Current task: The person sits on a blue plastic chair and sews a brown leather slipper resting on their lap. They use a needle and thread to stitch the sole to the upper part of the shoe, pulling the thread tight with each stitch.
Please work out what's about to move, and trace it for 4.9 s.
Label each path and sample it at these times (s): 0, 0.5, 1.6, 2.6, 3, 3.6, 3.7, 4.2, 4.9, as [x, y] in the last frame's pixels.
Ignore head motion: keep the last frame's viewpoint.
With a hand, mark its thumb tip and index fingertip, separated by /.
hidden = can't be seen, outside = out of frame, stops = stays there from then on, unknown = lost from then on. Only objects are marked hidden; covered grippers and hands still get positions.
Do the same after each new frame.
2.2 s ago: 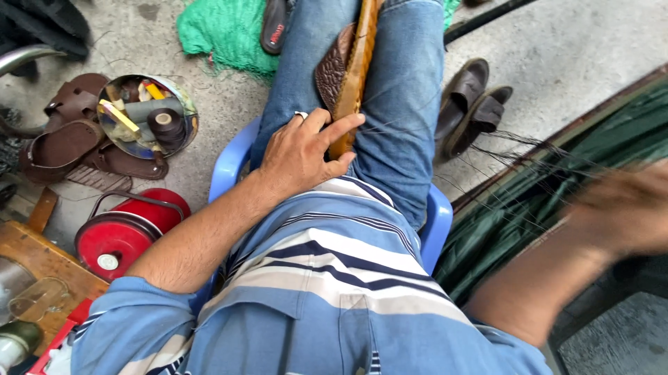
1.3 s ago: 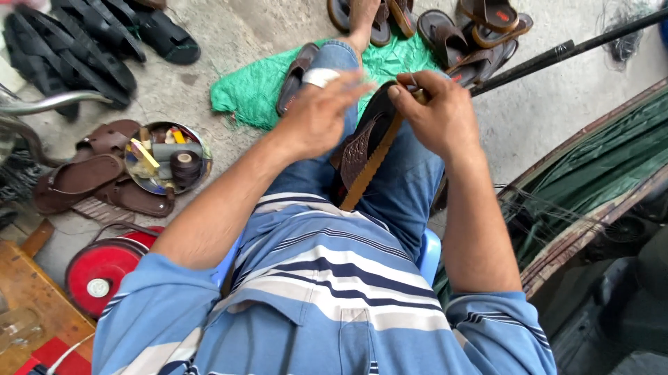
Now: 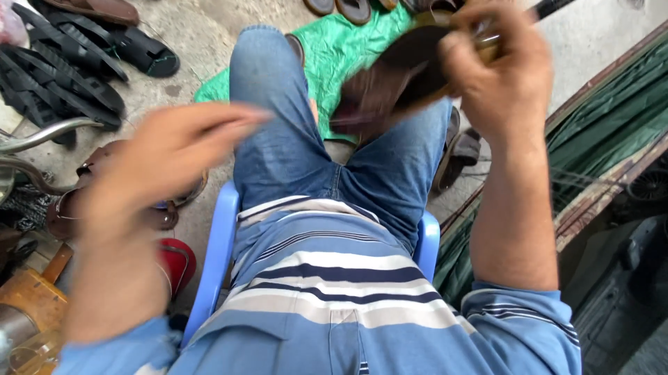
brown leather slipper with tan sole: [402, 83] [357, 130] [366, 116] [370, 113] [370, 106] [367, 107] stops
stitching awl with brass collar: [484, 44] [362, 53] [388, 112] [391, 111] [393, 106] [427, 122] [418, 121] [380, 123] [410, 98]
black sewing thread: hidden hidden hidden [370, 109] [373, 102] [390, 106] [387, 103] [362, 109] [370, 92]
left hand: [245, 126]/[264, 112] [347, 135]/[345, 108] [366, 117]/[369, 113] [353, 113]/[349, 116] [374, 97]/[384, 91] [369, 95]/[385, 87] [369, 102]/[384, 85] [359, 104]/[362, 82] [352, 104]/[348, 115]
right hand: [450, 37]/[461, 20] [348, 61]/[375, 73] [404, 123]/[383, 108] [404, 126]/[386, 105] [396, 121]/[385, 105] [427, 130]/[419, 105] [400, 126]/[404, 105] [370, 122]/[365, 110] [392, 97]/[395, 96]

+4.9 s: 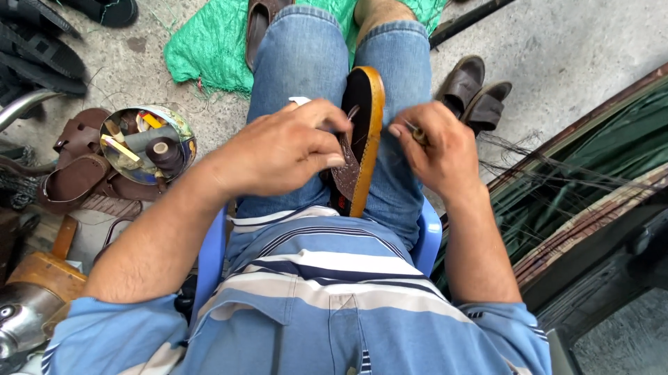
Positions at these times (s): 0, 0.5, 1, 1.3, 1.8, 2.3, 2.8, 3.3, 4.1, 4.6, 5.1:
stitching awl with brass collar: [416, 133] [425, 144] [409, 139] [399, 136] [391, 135] [393, 134] [387, 129] [403, 136] [430, 149] [460, 182] [427, 147]
black sewing thread: [365, 131] [379, 137] [339, 128] [314, 122] [265, 126] [271, 132] hidden hidden [392, 136] [407, 164] [383, 135]
left hand: [339, 162]/[337, 166] [361, 138]/[366, 127] [251, 87]/[256, 77] [239, 76]/[230, 71] [361, 144]/[360, 138] [373, 143]/[375, 138] [366, 140]/[369, 135] [374, 138]/[387, 131] [366, 136]/[382, 112] [376, 141]/[392, 122] [362, 122]/[375, 111]
right hand: [393, 130]/[398, 128] [396, 139]/[392, 133] [470, 123]/[458, 93] [421, 150]/[406, 137] [409, 149]/[385, 131] [407, 149]/[388, 133] [394, 139]/[385, 129] [401, 147]/[387, 129] [404, 149]/[405, 129] [426, 195]/[434, 189] [395, 142]/[397, 135]

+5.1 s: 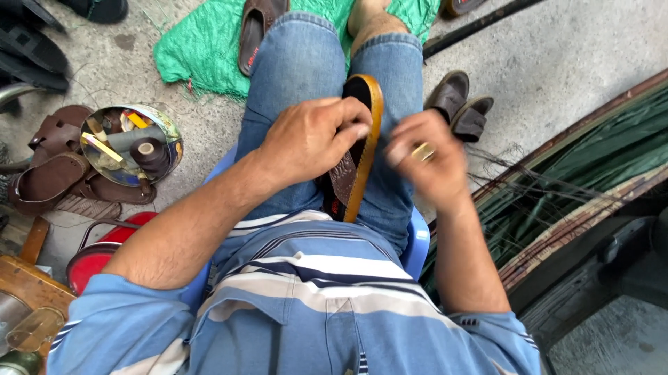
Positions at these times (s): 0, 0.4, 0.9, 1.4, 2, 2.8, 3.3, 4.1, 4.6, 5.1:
stitching awl with brass collar: [423, 152] [392, 150] [404, 148] [417, 146] [405, 140] [390, 133] [386, 131] [425, 133] [450, 135] [392, 136]
black sewing thread: [380, 139] [355, 141] [356, 138] [373, 136] [313, 104] [276, 96] [273, 89] [350, 110] [396, 123] [356, 130]
left hand: [361, 126]/[373, 115] [349, 129]/[353, 107] [326, 148]/[318, 154] [356, 136]/[363, 125] outside [371, 142]/[370, 139] [357, 139]/[356, 138] [354, 127]/[394, 107] [364, 134]/[395, 98] [345, 132]/[352, 95]
right hand: [392, 146]/[393, 140] [366, 140]/[372, 130] [409, 138]/[407, 126] [381, 138]/[381, 131] [436, 149]/[422, 125] [400, 154]/[383, 133] [392, 140]/[385, 130] [399, 147]/[385, 129] [409, 136]/[410, 129] [382, 131]/[379, 123]

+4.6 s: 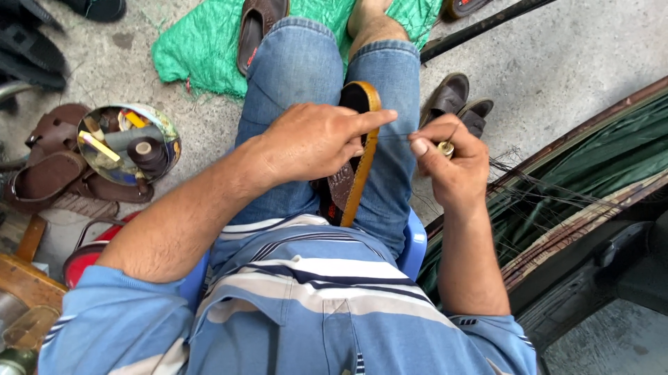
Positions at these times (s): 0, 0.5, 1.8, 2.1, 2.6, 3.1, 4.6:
stitching awl with brass collar: [445, 148] [388, 148] [425, 154] [411, 142] [387, 137] stops
black sewing thread: [391, 136] [352, 143] [381, 143] [311, 119] [270, 98] [268, 99] [358, 141]
left hand: [359, 148]/[389, 112] [341, 145]/[347, 108] [371, 164]/[372, 132] [132, 37]/[120, 38] [365, 149]/[361, 140] [365, 143]/[364, 143] [352, 147]/[355, 122]
right hand: [404, 149]/[405, 141] [377, 143]/[374, 135] [390, 153]/[393, 146] [427, 157]/[411, 137] [396, 151]/[381, 132] [389, 145]/[379, 134] [404, 146]/[381, 132]

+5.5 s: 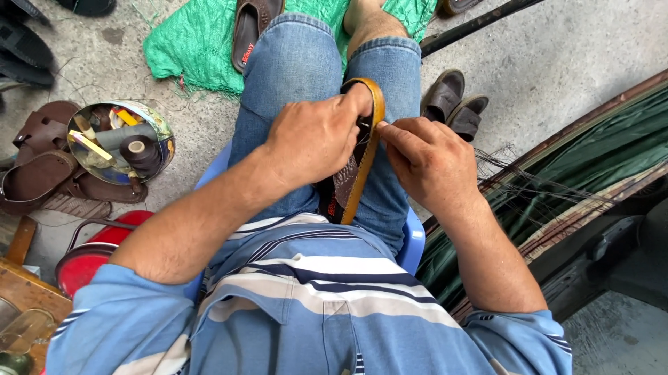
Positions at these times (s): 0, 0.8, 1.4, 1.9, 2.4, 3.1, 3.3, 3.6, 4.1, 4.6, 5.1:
stitching awl with brass collar: [386, 128] [440, 143] [427, 138] [418, 135] [407, 131] [391, 125] [391, 126] [386, 124] [405, 126] [423, 128] [442, 129]
black sewing thread: [363, 125] [395, 127] [358, 133] [376, 131] [334, 114] [269, 89] [271, 87] [270, 88] [312, 98] [355, 108] [400, 118]
left hand: [353, 128]/[367, 111] [354, 146]/[380, 89] [341, 140]/[325, 139] [367, 146]/[361, 115] [348, 122]/[351, 129] [371, 139]/[364, 131] [373, 133]/[369, 133] [370, 134]/[368, 130] [362, 141]/[367, 139] [368, 122]/[396, 96] [361, 136]/[391, 92]
right hand: [391, 141]/[380, 133] [423, 143]/[413, 150] unknown

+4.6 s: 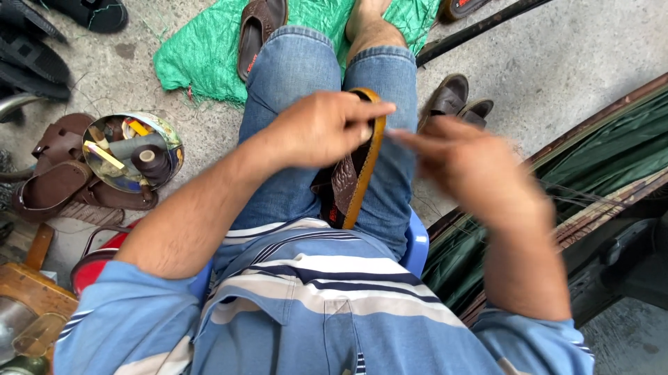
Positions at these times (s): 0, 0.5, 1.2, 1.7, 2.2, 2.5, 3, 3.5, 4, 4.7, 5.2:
stitching awl with brass collar: [420, 136] [439, 137] hidden hidden [419, 140] [428, 136] [390, 131] [386, 125] [388, 127] [419, 130] [441, 132]
black sewing thread: [352, 117] [396, 127] [353, 139] [358, 136] [376, 135] [385, 134] [359, 133] [273, 92] [349, 137] [376, 129] [394, 124]
left hand: [364, 131]/[392, 105] [357, 145]/[386, 102] [347, 138]/[355, 98] [339, 148]/[339, 151] [352, 139]/[366, 128] [373, 152]/[377, 134] [343, 130]/[346, 106] [368, 132]/[367, 130] [327, 133]/[326, 133] [367, 118]/[393, 102] [362, 147]/[384, 98]
right hand: [427, 148]/[405, 127] [417, 135]/[416, 122] [363, 141]/[358, 131] [402, 133]/[412, 116] [388, 136]/[387, 130] [399, 140]/[397, 123] [412, 140]/[385, 126] [393, 133]/[382, 119] [400, 139]/[386, 130] [446, 147]/[433, 114] [412, 131]/[411, 120]

